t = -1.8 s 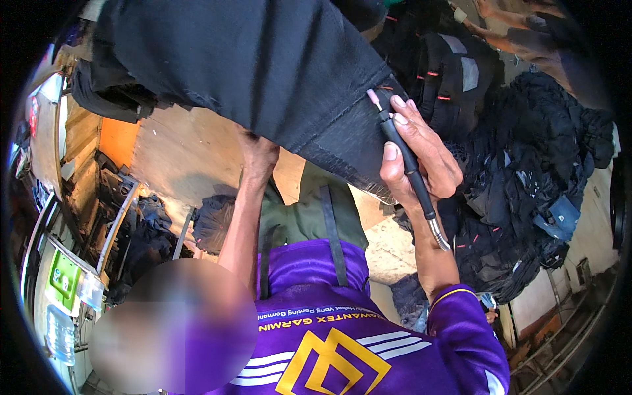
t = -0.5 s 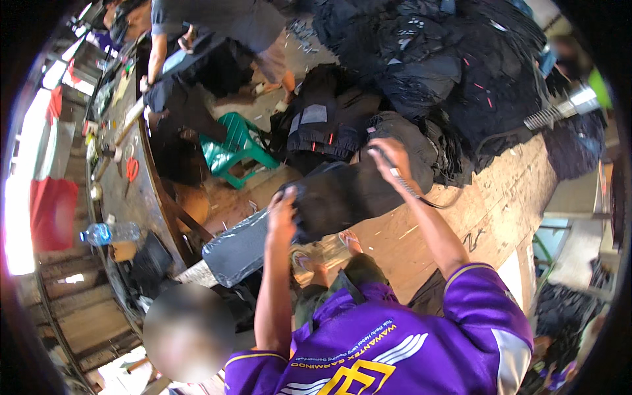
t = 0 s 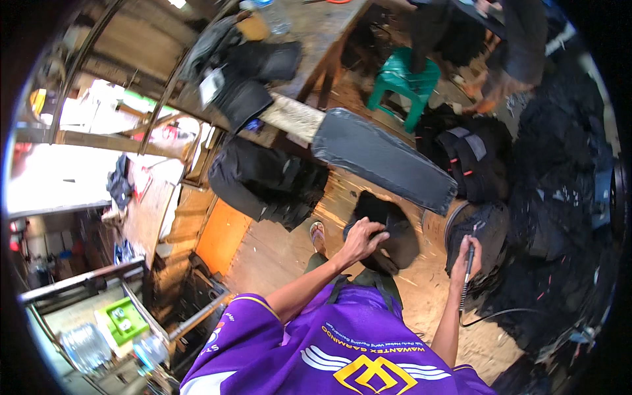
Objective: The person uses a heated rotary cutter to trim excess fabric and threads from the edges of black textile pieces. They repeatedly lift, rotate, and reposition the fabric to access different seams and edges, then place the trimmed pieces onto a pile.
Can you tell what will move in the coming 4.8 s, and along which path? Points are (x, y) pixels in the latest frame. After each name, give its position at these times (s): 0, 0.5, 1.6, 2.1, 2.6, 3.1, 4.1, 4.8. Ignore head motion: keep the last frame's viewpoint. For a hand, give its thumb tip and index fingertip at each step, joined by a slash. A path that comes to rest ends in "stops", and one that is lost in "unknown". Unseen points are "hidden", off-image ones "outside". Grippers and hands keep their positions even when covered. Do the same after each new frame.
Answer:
corded rotary tool with pink tip: (469, 261) (413, 255) (475, 250) (489, 251) (448, 226) (402, 184) (416, 160) (379, 162)
black denim shorts: (385, 232) (238, 189) (252, 184) stops
black denim shorts: (481, 237) (481, 237) (481, 237) (484, 234) (436, 201) (358, 154) (365, 162) (370, 156)
left hand: (387, 236)/(381, 229) (211, 178)/(207, 174) (325, 250)/(325, 241) (421, 249)/(423, 237) (447, 169)/(457, 172) (328, 135)/(345, 117) (360, 156)/(344, 131) (356, 155)/(339, 131)
right hand: (467, 239)/(469, 238) (404, 231)/(411, 230) (473, 234)/(480, 240) (486, 245)/(495, 242) (444, 216)/(458, 211) (386, 169)/(396, 165) (406, 154)/(408, 146) (369, 159)/(366, 146)

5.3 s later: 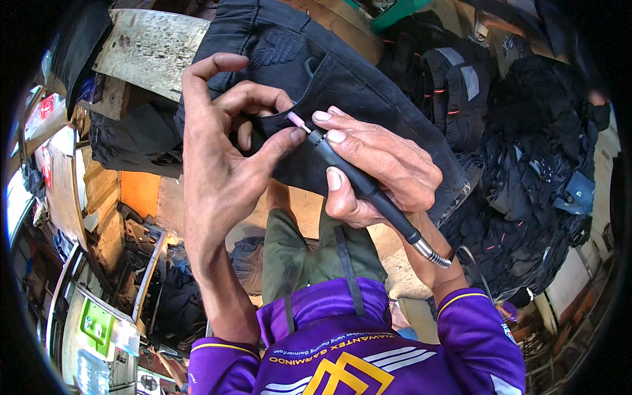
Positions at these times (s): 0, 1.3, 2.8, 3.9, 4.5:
corded rotary tool with pink tip: (363, 186) (381, 166) (398, 161) (412, 126) (425, 120)
black denim shorts: (316, 99) (328, 91) (331, 111) (337, 133) (313, 128)
left hand: (297, 131)/(244, 67) (297, 139)/(237, 58) (294, 139)/(259, 71) (293, 87)/(245, 22) (211, 108)/(150, 62)
right hand: (337, 162)/(334, 131) (358, 146)/(360, 113) (373, 141)/(371, 114) (378, 104)/(429, 82) (361, 94)/(408, 61)

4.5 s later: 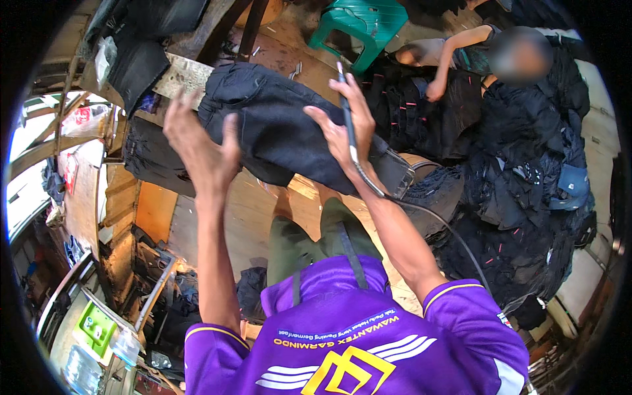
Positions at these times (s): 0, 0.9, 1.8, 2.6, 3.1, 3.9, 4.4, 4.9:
corded rotary tool with pink tip: (349, 118) (337, 151) (340, 145) (346, 140) (349, 146) (380, 134) (376, 115) (368, 169)
black denim shorts: (281, 126) (283, 125) (285, 129) (289, 129) (291, 129) (271, 116) (270, 127) (273, 139)
left hand: (233, 118)/(209, 91) (294, 141)/(289, 100) (300, 141)/(290, 97) unknown
right hand: (309, 110)/(332, 88) (320, 141)/(318, 127) (323, 137)/(320, 124) (332, 133)/(325, 116) (332, 138)/(329, 123) (360, 115)/(364, 104) (345, 110)/(351, 95) (350, 159)/(348, 145)

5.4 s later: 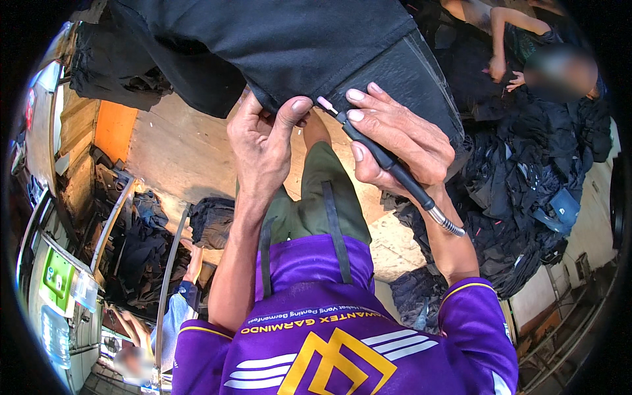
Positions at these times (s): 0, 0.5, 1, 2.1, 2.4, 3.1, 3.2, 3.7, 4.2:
corded rotary tool with pink tip: (384, 160) (393, 151) (396, 148) (399, 147) (392, 155) (405, 143) (410, 138) (390, 157) (407, 141)
black denim shorts: (262, 44) (265, 45) (272, 43) (272, 36) stops
left hand: (305, 99)/(299, 97) (304, 99)/(296, 96) (302, 101)/(296, 95) (294, 91)/(290, 76) (295, 92)/(290, 78) (291, 92)/(291, 79) (289, 93)/(290, 79) (288, 99)/(287, 76) (294, 94)/(290, 77)
right hand: (357, 135)/(352, 114) (367, 125)/(368, 101) (371, 122)/(373, 99) (373, 124)/(375, 99) (363, 136)/(360, 110) (380, 117)/(385, 91) (382, 114)/(389, 87) (361, 138)/(358, 109) (384, 118)/(387, 90)

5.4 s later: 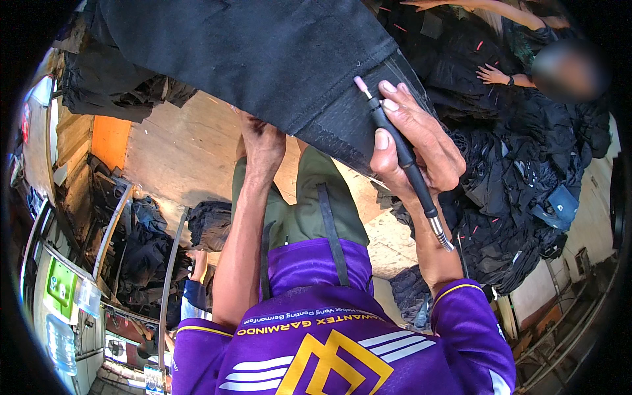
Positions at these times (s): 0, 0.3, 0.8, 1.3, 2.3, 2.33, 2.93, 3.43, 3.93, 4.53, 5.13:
corded rotary tool with pink tip: (404, 154) (400, 155) (384, 171) (403, 152) (471, 162) (468, 156) (427, 89) (529, 161) (321, 101) (354, 104) (355, 99)
black denim shorts: (247, 54) (247, 56) (246, 55) (244, 56) (204, 12) (204, 12) (214, 13) (461, 142) (242, 7) (215, 19) (202, 10)
left hand: (280, 108)/(274, 93) (278, 107)/(269, 94) (281, 106)/(271, 92) (281, 114)/(272, 90) (113, 58)/(83, 56) (114, 37)/(89, 34) (92, 56)/(89, 51) (405, 69)/(385, 50) (189, 17)/outside (162, 42)/(200, 8) (171, 42)/(174, 15)
right hand: (383, 129)/(389, 99) (377, 131)/(383, 103) (359, 146)/(359, 122) (382, 127)/(391, 96) (492, 113)/(468, 90) (479, 100)/(452, 79) (396, 41)/(412, 34) (540, 141)/(543, 140) (289, 89)/(305, 67) (267, 82)/(357, 41) (293, 51)/(305, 27)

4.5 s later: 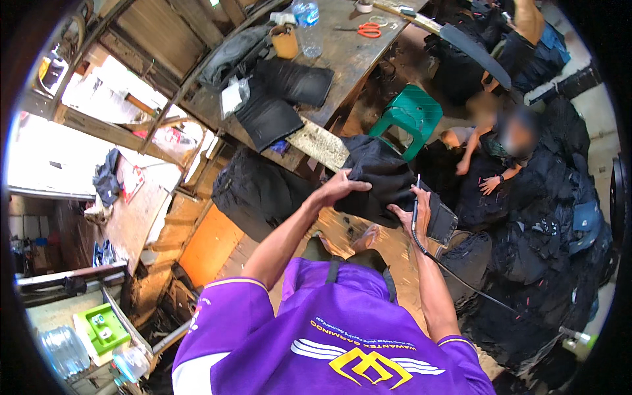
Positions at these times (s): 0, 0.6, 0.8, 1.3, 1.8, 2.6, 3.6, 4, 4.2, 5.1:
corded rotary tool with pink tip: (416, 207) (416, 202) (406, 196) (399, 207) (399, 209) (406, 210) (410, 216) (412, 219) (416, 225) (430, 201)
black denim shorts: (375, 183) (367, 179) (364, 177) (369, 176) (375, 185) (380, 190) (382, 190) (385, 192) (387, 193) (385, 186)
left hand: (369, 185)/(371, 178) (356, 188)/(359, 178) (350, 188)/(357, 177) (376, 206)/(369, 180) (374, 203)/(367, 179) (382, 206)/(367, 176) (384, 207)/(365, 176) (384, 208)/(366, 175) (384, 211)/(371, 177) (376, 198)/(363, 187)
right hand: (389, 206)/(412, 188) (399, 192)/(400, 186) (396, 193)/(396, 183) (389, 204)/(386, 194) (390, 206)/(386, 196) (397, 207)/(394, 197) (400, 214)/(396, 204) (402, 217)/(399, 207) (407, 222)/(404, 212) (417, 192)/(417, 183)

